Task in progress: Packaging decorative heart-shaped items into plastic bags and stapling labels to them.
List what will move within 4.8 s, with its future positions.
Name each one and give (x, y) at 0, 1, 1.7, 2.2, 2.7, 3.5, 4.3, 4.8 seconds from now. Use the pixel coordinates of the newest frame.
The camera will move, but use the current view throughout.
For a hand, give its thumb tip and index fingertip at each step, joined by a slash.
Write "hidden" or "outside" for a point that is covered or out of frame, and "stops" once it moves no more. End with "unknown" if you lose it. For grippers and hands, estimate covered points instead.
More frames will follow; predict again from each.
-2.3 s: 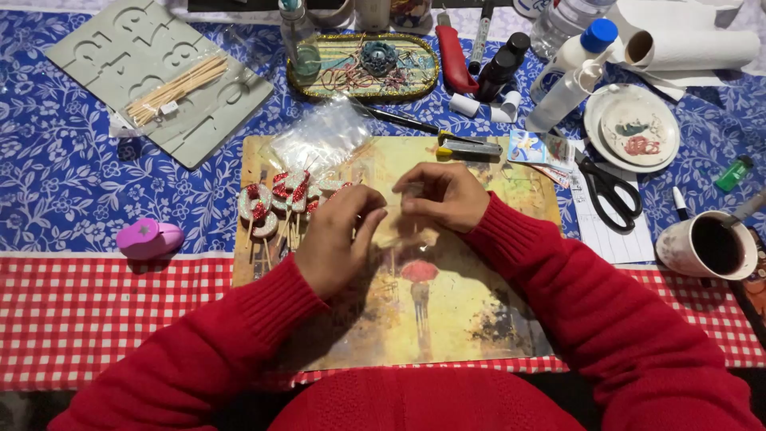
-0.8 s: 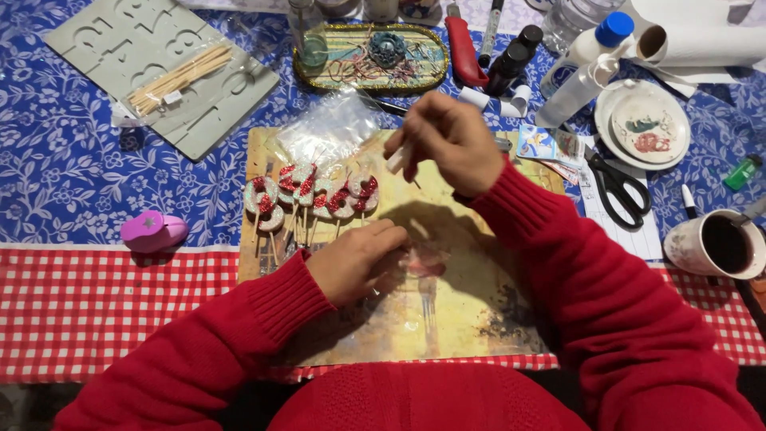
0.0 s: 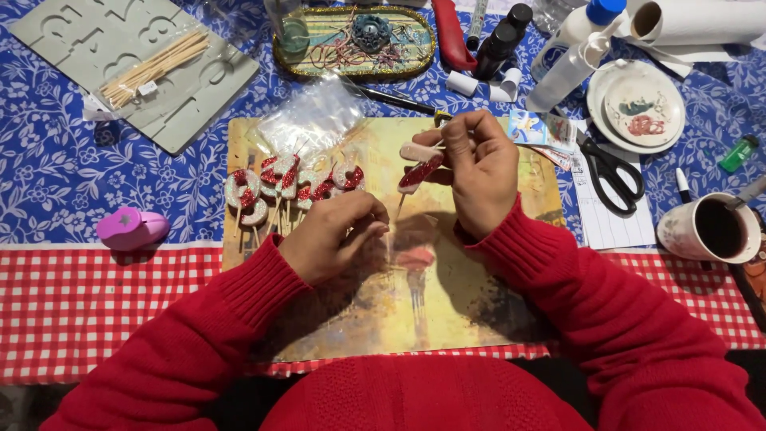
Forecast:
red and white glittery decoration on a stick: (420, 165) (404, 202) (395, 213) (386, 218) (389, 209) (382, 226) (397, 182) (401, 179)
small clear plastic bag: (401, 243) (394, 243) (385, 241) (381, 242) (382, 241) (375, 245) (379, 216) (380, 217)
left hand: (385, 229)/(381, 221) (379, 217)/(372, 211) (376, 205)/(371, 202) (372, 199)/(369, 199) (375, 198)/(368, 196) (368, 190)/(361, 166) (386, 225)/(382, 177) (384, 218)/(391, 197)
right hand: (454, 122)/(445, 131) (424, 162)/(420, 167) (394, 178)/(400, 179) (390, 194)/(393, 186) (391, 179)/(395, 174) (391, 206)/(390, 199) (408, 175)/(419, 165) (422, 166)/(423, 154)

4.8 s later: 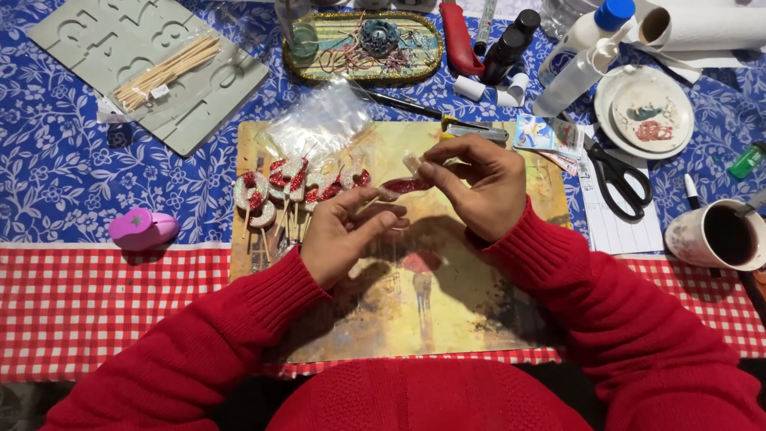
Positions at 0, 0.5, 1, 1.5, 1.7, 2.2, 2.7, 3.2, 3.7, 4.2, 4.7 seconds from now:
red and white glittery decoration on a stick: (407, 181) (412, 217) (385, 227) (384, 220) (384, 219) (394, 209) (401, 222) (392, 220) (389, 227) (385, 235) (385, 238)
small clear plastic bag: (385, 219) (391, 235) (383, 245) (381, 239) (380, 238) (390, 227) (398, 231) (394, 231) (391, 233) (386, 240) (387, 241)
left hand: (389, 219)/(396, 199) (397, 232)/(401, 202) (375, 204)/(379, 202) (372, 200)/(375, 197) (371, 200)/(374, 197) (376, 205)/(381, 200) (370, 219)/(385, 206) (381, 207)/(379, 197) (381, 205)/(387, 200) (377, 208)/(381, 201) (379, 209)/(383, 205)
right hand: (428, 168)/(429, 157) (422, 206)/(415, 179) (413, 194)/(407, 154) (411, 186)/(408, 159) (417, 177)/(416, 154) (420, 191)/(419, 183) (432, 210)/(424, 201) (425, 209)/(421, 195) (420, 211)/(417, 213) (542, 121)/(550, 115) (532, 155)/(559, 116)

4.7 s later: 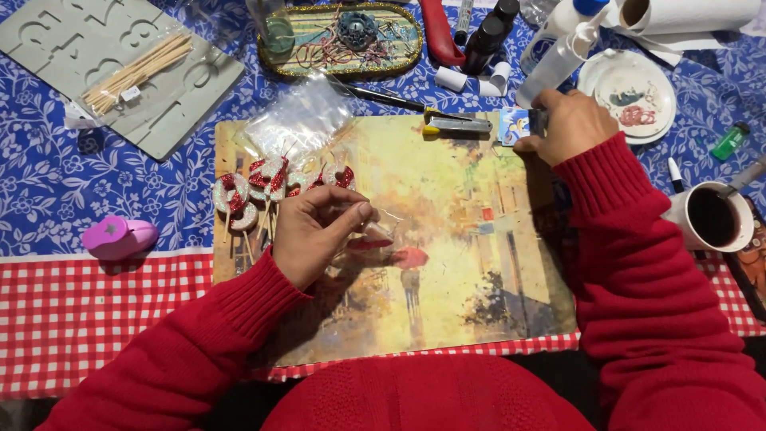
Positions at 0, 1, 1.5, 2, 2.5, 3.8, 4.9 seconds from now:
small clear plastic bag: (371, 242) (370, 242) (373, 246) (371, 249) (375, 253) (367, 259) (372, 261)
folded printed label card: (515, 126) (510, 124) (396, 203) (390, 203) (399, 207) stops
left hand: (362, 210)/(367, 205) (364, 208)/(367, 204) (368, 213)/(373, 208) (366, 211)/(371, 205) (368, 210)/(376, 206) (371, 213)/(373, 216) (376, 220)/(377, 220)
right hand: (516, 149)/(542, 108) (518, 147)/(525, 122) (416, 199)/(405, 181) (402, 200)/(406, 189) (404, 215)/(402, 195) (396, 228)/(387, 202) (401, 227)/(397, 211)

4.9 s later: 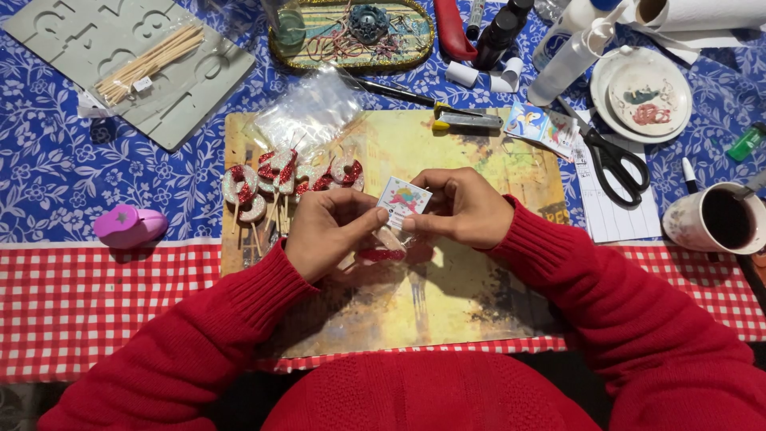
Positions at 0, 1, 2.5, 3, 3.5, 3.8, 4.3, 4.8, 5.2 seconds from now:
small clear plastic bag: (378, 256) (375, 260) (377, 255) (372, 263) (370, 269) (366, 279) hidden hidden hidden
folded printed label card: (403, 204) (404, 209) (429, 204) (432, 205) (430, 215) (429, 226) hidden hidden hidden
yellow and black stapler: (467, 121) (466, 164) (459, 208) (442, 219) (434, 229) (430, 239) (429, 252) (431, 273) (432, 273)
left hand: (383, 214)/(384, 215) (379, 216)/(380, 213) (413, 206)/(409, 205) (414, 210)/(412, 204) (412, 213)/(410, 212) (413, 223)/(415, 217) (415, 242)/(408, 242) (414, 282)/(407, 270) (429, 282)/(410, 267)
right hand: (408, 222)/(404, 207) (474, 159)/(455, 149) (450, 231)/(441, 196) (439, 248)/(420, 207) (430, 247)/(419, 216) (424, 256)/(430, 236) (420, 275)/(433, 249) (420, 297)/(413, 273) (421, 289)/(413, 268)

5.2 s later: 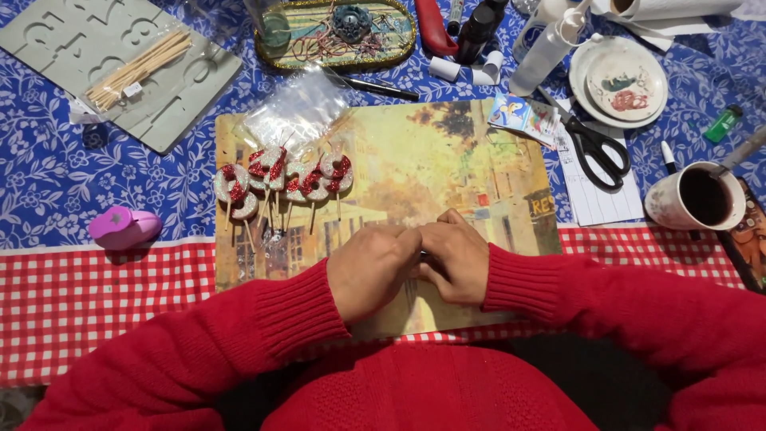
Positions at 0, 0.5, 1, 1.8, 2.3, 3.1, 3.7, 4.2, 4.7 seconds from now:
red and white glittery decoration on a stick: hidden hidden (385, 282) (380, 270) (378, 268) (384, 267) stops
folded printed label card: hidden hidden (425, 250) (408, 233) (411, 229) (420, 226) (419, 225) (414, 222) (412, 220)
yellow and black stapler: (425, 257) (428, 259) (429, 270) (421, 261) (426, 257) (468, 233) stops
left hand: (423, 267)/(404, 253) (410, 262)/(401, 251) (409, 246)/(405, 240) (401, 230)/(395, 224) (395, 226)/(390, 222) stops
right hand: (415, 276)/(407, 254) (417, 264)/(413, 264) (416, 289)/(404, 238) (424, 255)/(415, 237) (437, 243)/(427, 230) (431, 253)/(437, 189) (415, 251)/(422, 242) (413, 242)/(422, 233) (408, 245)/(416, 236)

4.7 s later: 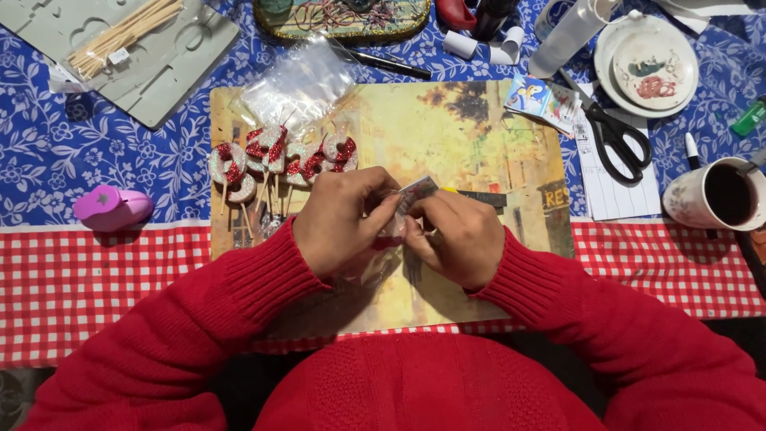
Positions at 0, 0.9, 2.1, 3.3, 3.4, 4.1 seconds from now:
small clear plastic bag: (375, 262) (369, 255) (370, 264) (375, 273) (376, 273) (374, 283)
folded printed label card: (414, 198) (415, 191) (431, 208) (438, 212) (438, 212) (435, 220)
yellow and black stapler: (475, 199) (475, 199) (448, 223) (441, 235) (442, 235) (432, 233)
left hand: (397, 200)/(394, 196) (393, 191)/(390, 189) (413, 204)/(409, 198) (417, 210)/(413, 206) (417, 210)/(414, 206) (421, 219)/(410, 220)
right hand: (409, 222)/(417, 213) (468, 111)/(469, 101) (446, 241)/(433, 206) (440, 257)/(405, 220) (438, 256)/(405, 220) (428, 257)/(412, 229)

